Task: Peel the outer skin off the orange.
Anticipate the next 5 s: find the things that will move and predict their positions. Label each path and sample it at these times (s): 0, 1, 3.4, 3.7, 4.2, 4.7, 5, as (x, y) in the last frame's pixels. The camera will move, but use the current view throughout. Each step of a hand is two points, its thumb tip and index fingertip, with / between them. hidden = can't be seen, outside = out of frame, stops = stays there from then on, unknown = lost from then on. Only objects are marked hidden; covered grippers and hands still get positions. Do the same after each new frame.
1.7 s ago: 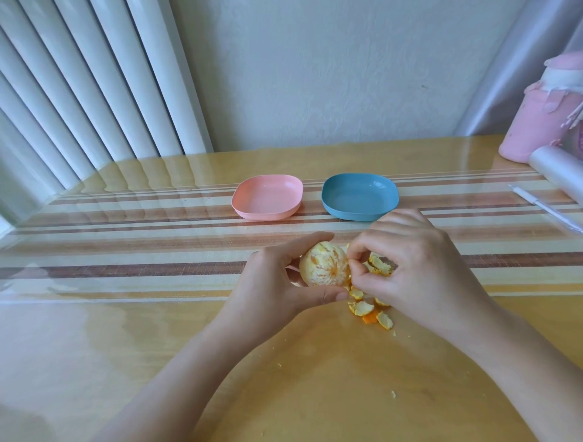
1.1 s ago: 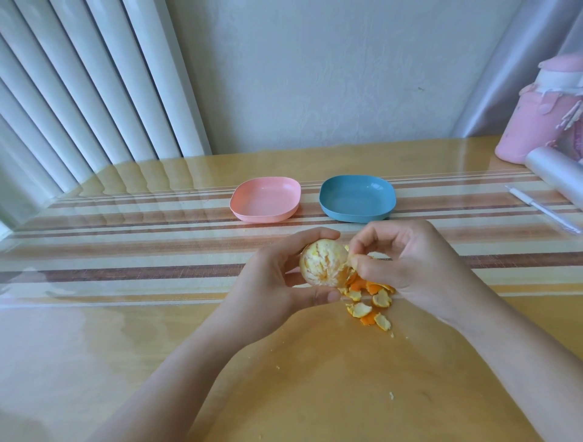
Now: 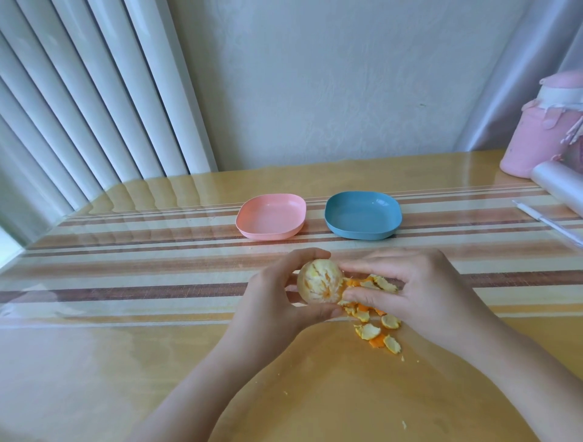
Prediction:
peeled orange: (321, 282) (330, 283) (327, 266) (330, 270) (327, 267) (328, 274) (329, 280)
left hand: (342, 315)/(331, 258) (349, 319)/(340, 263) (330, 297)/(333, 237) (338, 298)/(344, 252) (330, 284)/(339, 254) (336, 292)/(335, 264) (341, 297)/(331, 270)
right hand: (343, 298)/(332, 263) (357, 284)/(357, 288) (372, 252)/(352, 254) (369, 265)/(368, 254) (353, 261)/(367, 277) (357, 266)/(346, 253) (364, 266)/(355, 270)

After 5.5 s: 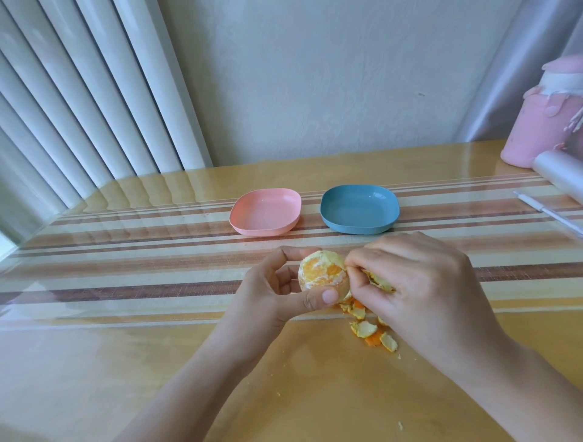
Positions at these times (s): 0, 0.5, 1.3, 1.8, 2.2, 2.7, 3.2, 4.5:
peeled orange: (323, 276) (321, 269) (323, 277) (323, 273) (323, 271) (314, 262) (326, 278) (333, 278)
left hand: (339, 299)/(330, 261) (343, 293)/(327, 249) (346, 300)/(323, 269) (338, 301)/(325, 254) (337, 304)/(325, 247) (326, 286)/(322, 240) (343, 301)/(328, 265) (348, 299)/(336, 264)
right hand: (366, 257)/(360, 272) (351, 269)/(340, 249) (365, 269)/(365, 283) (360, 273)/(361, 283) (358, 282)/(358, 289) (341, 268)/(332, 250) (359, 267)/(352, 268) (350, 251)/(349, 254)

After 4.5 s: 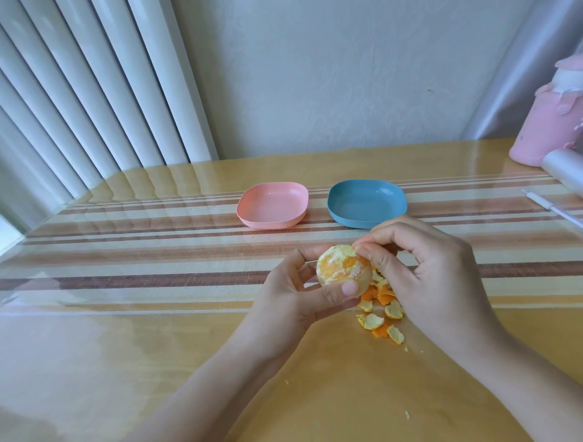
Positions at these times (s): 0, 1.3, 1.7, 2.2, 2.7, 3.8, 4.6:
peeled orange: (343, 270) (350, 270) (355, 272) (344, 262) (323, 248) (328, 253) (334, 260)
left hand: (359, 290)/(346, 256) (361, 303)/(356, 251) (362, 300)/(362, 242) (344, 275)/(364, 255) (310, 240)/(335, 246) (321, 251)/(345, 247) (351, 283)/(332, 246)
right hand: (361, 243)/(360, 246) (370, 230)/(367, 233) (372, 233)/(369, 236) (363, 257)/(365, 244) (365, 252)/(356, 243) (365, 245)/(366, 241) (371, 255)/(365, 260)

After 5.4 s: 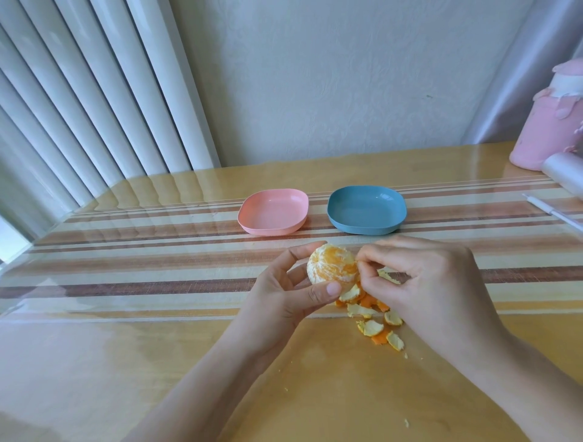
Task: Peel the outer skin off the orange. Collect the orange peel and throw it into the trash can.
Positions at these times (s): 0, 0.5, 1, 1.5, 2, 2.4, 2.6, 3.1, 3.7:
peeled orange: (332, 268) (286, 254) (265, 249) (280, 258) (292, 269) stops
pile of orange peel: (372, 310) (361, 310) (347, 333) (348, 355) (353, 342) (293, 379) (314, 434) (323, 421) outside
left hand: (346, 300)/(329, 256) (301, 271)/(281, 243) (279, 259)/(259, 238) (294, 270)/(277, 245) (298, 289)/(289, 248) (262, 312)/(253, 281) (240, 386)/(245, 354) outside outside
right hand: (365, 256)/(362, 270) (344, 273)/(334, 246) (314, 280)/(309, 252) (306, 311)/(303, 325) (363, 303)/(359, 267) (259, 389)/(259, 345) outside/(278, 396) outside/(315, 346) outside

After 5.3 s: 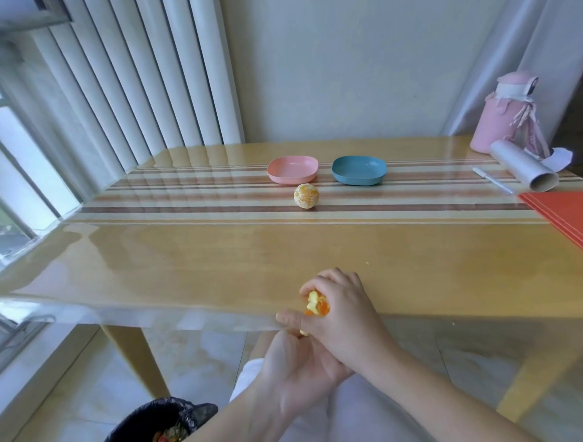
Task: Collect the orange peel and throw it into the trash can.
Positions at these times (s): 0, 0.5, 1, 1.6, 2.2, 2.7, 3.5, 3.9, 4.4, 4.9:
pile of orange peel: (316, 304) (306, 344) (323, 349) (312, 362) (316, 358) (318, 356) (312, 359) (311, 362) (311, 361) (305, 365)
right hand: (275, 318)/(295, 294) (276, 340)/(286, 344) (339, 266)/(334, 256) (311, 347)/(304, 352) (343, 269)/(343, 268) (326, 321)/(327, 328) (343, 327)/(340, 331) (331, 331)/(334, 333) (333, 318)/(320, 314) (322, 340)/(311, 326)

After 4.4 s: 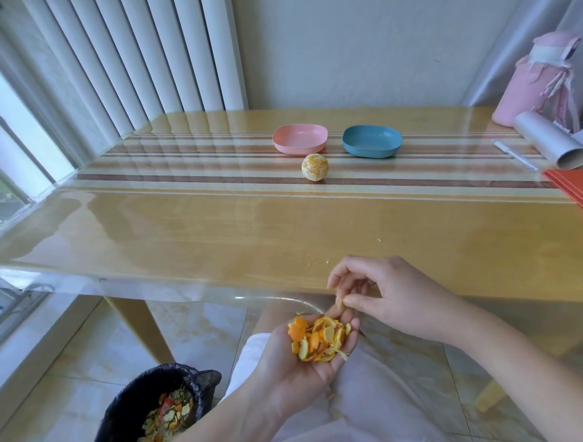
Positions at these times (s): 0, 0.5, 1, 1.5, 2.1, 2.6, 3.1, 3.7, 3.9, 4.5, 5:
pile of orange peel: (318, 338) (312, 342) (241, 353) (113, 414) outside stops
small orange peel scraps: hidden hidden (330, 405) (330, 405) (330, 405) (330, 405) (334, 417) (344, 420) (324, 365) (304, 360) (270, 358)
left hand: (330, 323)/(358, 316) (327, 325)/(351, 320) (247, 336)/(271, 325) (106, 380)/(115, 395) (231, 328)/(231, 340) (301, 345)/(294, 341) (296, 340)/(295, 334) (294, 340)/(302, 344) (293, 327)/(294, 334) (308, 357)/(321, 360) (280, 346)/(290, 340)
right hand: (343, 297)/(331, 293) (331, 318)/(321, 304) (230, 284)/(228, 300) (188, 279)/(187, 286) (269, 322)/(270, 315) (332, 419)/(333, 391) (343, 414)/(353, 409) (352, 419)/(350, 427) (323, 372)/(322, 370) (309, 355)/(294, 347) (342, 341)/(337, 345)

